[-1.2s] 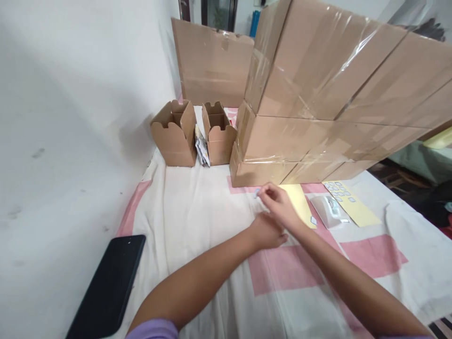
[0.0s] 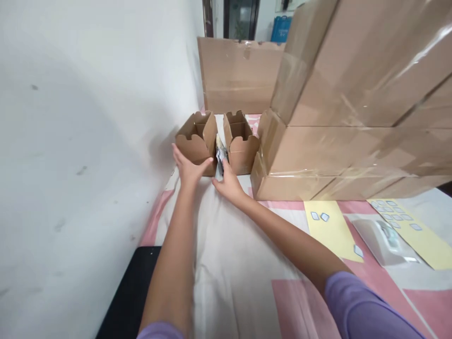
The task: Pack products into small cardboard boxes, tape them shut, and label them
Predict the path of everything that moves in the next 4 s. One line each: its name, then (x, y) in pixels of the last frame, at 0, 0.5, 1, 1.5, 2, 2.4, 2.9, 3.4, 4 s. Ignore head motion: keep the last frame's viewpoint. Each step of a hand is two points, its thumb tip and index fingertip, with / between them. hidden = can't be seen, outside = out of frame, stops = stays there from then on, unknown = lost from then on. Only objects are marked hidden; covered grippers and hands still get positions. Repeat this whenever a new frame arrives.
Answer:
small cardboard box: (197, 143) (200, 139) (202, 142) (202, 142) (202, 142) (202, 141) (199, 139) (181, 117) (381, 331)
white snack packet: (220, 155) (222, 155) (222, 155) (222, 155) (222, 155) (222, 155) (219, 153) (208, 151) outside
blue-edged white label: hidden hidden (186, 229) (202, 201) (217, 200) stops
left hand: (210, 162)/(172, 143) (217, 156)/(178, 141) (115, 139)/(131, 136) (127, 139)/(141, 136) (147, 142)/(152, 139) (215, 161)/(181, 147) (215, 164)/(179, 152) (195, 159)/(138, 134) outside/(259, 281)
right hand: (213, 179)/(221, 159) (212, 182)/(212, 165) (185, 234)/(189, 235) (202, 200)/(211, 206) (217, 193)/(224, 194) (219, 179)/(224, 160) (218, 182)/(215, 163) (220, 165)/(222, 146) outside

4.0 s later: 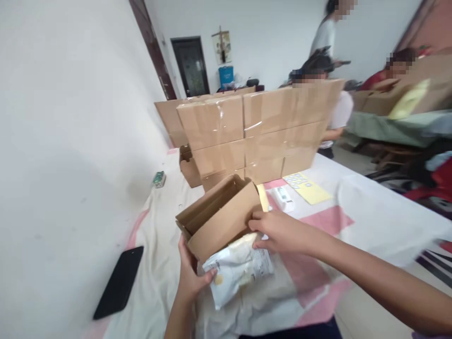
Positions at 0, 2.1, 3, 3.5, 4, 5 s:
small cardboard box: (219, 218) (279, 255) (271, 246) (275, 247) (278, 247) (280, 268)
white snack packet: (238, 267) (268, 234) (263, 239) (261, 242) (259, 244) (273, 252)
green and white drink carton: (159, 179) (159, 179) (159, 179) (160, 175) (184, 181) (189, 186)
left hand: (216, 266)/(187, 229) (257, 284)/(221, 243) (172, 196)/(163, 191) (163, 179)/(156, 179) (185, 182)/(179, 182) (252, 300)/(257, 269)
right hand: (255, 247)/(258, 236) (326, 234)/(313, 215) (306, 247)/(297, 231) unknown

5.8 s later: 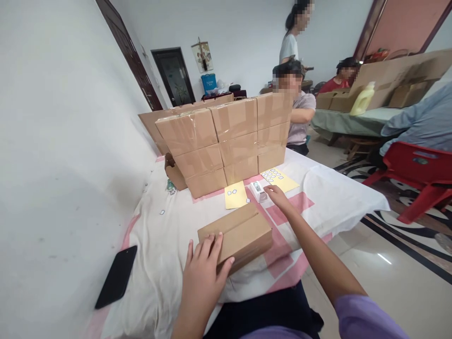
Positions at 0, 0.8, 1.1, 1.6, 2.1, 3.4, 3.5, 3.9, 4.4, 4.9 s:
strip of clear tape: hidden hidden hidden (258, 199) (256, 203) (239, 221) (239, 221) (240, 224) (240, 223) (245, 227)
left hand: (228, 259)/(223, 233) (227, 256)/(221, 235) (227, 257)/(221, 235) (227, 257)/(221, 235) (227, 258)/(221, 236) (234, 254)/(225, 237) (234, 255)/(225, 236) (235, 256)/(226, 238) (234, 255)/(225, 238) (245, 258)/(232, 243)

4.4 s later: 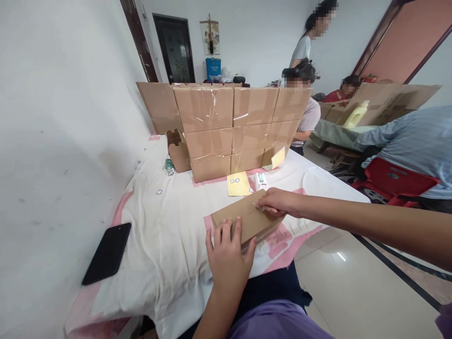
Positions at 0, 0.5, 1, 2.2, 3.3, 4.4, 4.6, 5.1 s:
small cardboard box: (246, 221) (245, 220) (250, 230) (255, 239) (233, 227) (214, 244) (219, 241) (221, 242)
blue-edged white label: (232, 181) (232, 181) (232, 181) (232, 181) (244, 185) (253, 217) stops
strip of clear tape: (257, 205) (262, 210) (263, 212) (256, 230) (240, 224) (197, 256) (207, 250) (210, 249)
left hand: (249, 235)/(240, 219) (259, 238)/(246, 225) (256, 214)/(256, 212) (251, 238)/(258, 225) (223, 218)/(225, 205) (194, 231)/(187, 225) (200, 229)/(194, 222) (202, 229)/(198, 221)
right hand: (257, 207)/(270, 209) (260, 208)/(278, 212) (260, 209)/(274, 212) (253, 186)/(252, 188) (244, 183)/(245, 184) (257, 218)/(256, 213) stops

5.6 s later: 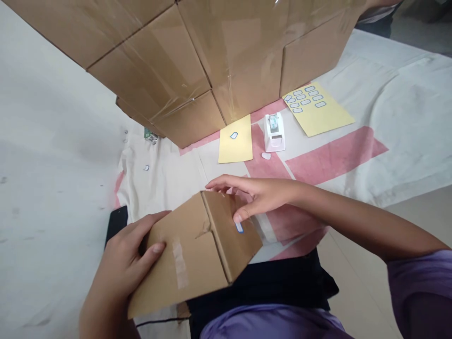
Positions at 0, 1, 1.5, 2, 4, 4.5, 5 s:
small cardboard box: (196, 250) (245, 238) (331, 102) (396, 1) outside outside hidden
small cardboard box: (133, 113) hidden hidden hidden (210, 218) (215, 223) (222, 229)
green and white drink carton: (150, 135) hidden hidden hidden (193, 183) (196, 188) (198, 193)
blue-edged white label: (239, 225) hidden hidden hidden outside outside hidden
strip of clear tape: (180, 263) (266, 252) hidden hidden hidden hidden hidden
left hand: (163, 239)/(166, 217) (160, 207)/(183, 195) unknown
right hand: (235, 227)/(207, 194) (337, 311)/(303, 226) unknown

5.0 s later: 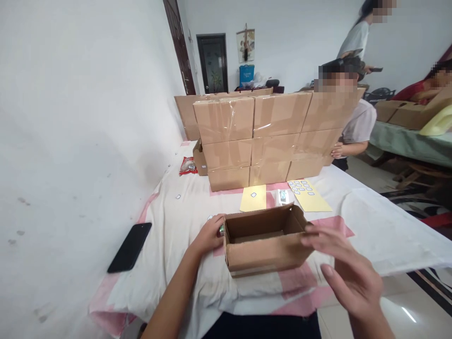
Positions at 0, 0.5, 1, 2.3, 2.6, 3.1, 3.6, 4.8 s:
small cardboard box: (267, 240) (261, 245) (259, 251) (262, 247) (262, 247) (260, 249) (260, 246) (255, 235)
green and white drink carton: (222, 229) (188, 216) (257, 222) (258, 245) (258, 249) (258, 251) (266, 245) (247, 237)
left hand: (228, 236)/(233, 220) (195, 234)/(200, 207) (253, 246)/(244, 229) unknown
right hand: (307, 260)/(299, 248) (283, 255)/(284, 259) (277, 255)/(281, 258) (279, 277)/(280, 276) (279, 275)/(280, 275) (280, 277)/(280, 277) (278, 274)/(278, 273) (280, 248)/(290, 230)

